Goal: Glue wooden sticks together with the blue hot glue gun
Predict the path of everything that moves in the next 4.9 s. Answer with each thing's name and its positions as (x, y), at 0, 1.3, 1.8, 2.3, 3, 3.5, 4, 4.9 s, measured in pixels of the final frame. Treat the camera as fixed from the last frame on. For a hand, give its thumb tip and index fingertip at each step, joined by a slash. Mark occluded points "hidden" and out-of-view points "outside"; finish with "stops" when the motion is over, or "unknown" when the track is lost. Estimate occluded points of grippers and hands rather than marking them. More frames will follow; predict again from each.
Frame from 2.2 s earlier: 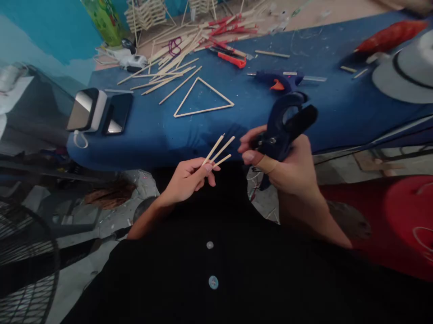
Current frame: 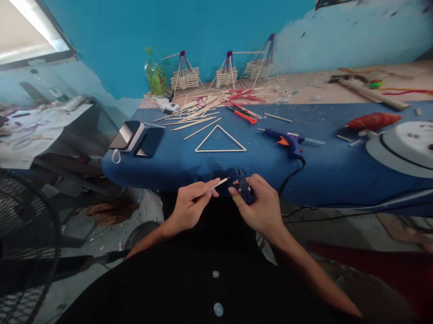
dark blue pipe cutter: (245, 187) (227, 188) (227, 189) (227, 192) (268, 164) (278, 145) (287, 127) (307, 140)
small bunch of wooden sticks: (215, 185) (204, 193) (203, 196) (205, 198) (221, 182) (221, 177) (215, 178) (207, 165)
left hand: (213, 191)/(221, 179) (214, 189)/(213, 202) (214, 193)/(216, 202) (214, 195)/(214, 207) (223, 185)/(227, 193) (222, 181)/(228, 187) (216, 180)/(221, 187) (207, 168)/(215, 173)
right hand: (232, 187)/(235, 187) (232, 191)/(235, 189) (227, 191)/(233, 189) (229, 193)/(233, 191) (271, 166)/(259, 150) unknown

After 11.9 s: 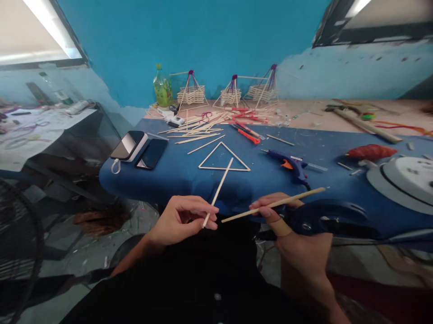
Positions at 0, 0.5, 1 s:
dark blue pipe cutter: (315, 221) (283, 236) (269, 218)
small bunch of wooden sticks: (271, 205) (251, 219) (251, 201)
left hand: (214, 223)/(221, 215) (208, 218)/(220, 219) (226, 213)/(233, 214)
right hand: (257, 205)/(260, 205) (234, 217)/(235, 219) (232, 205)/(236, 206)

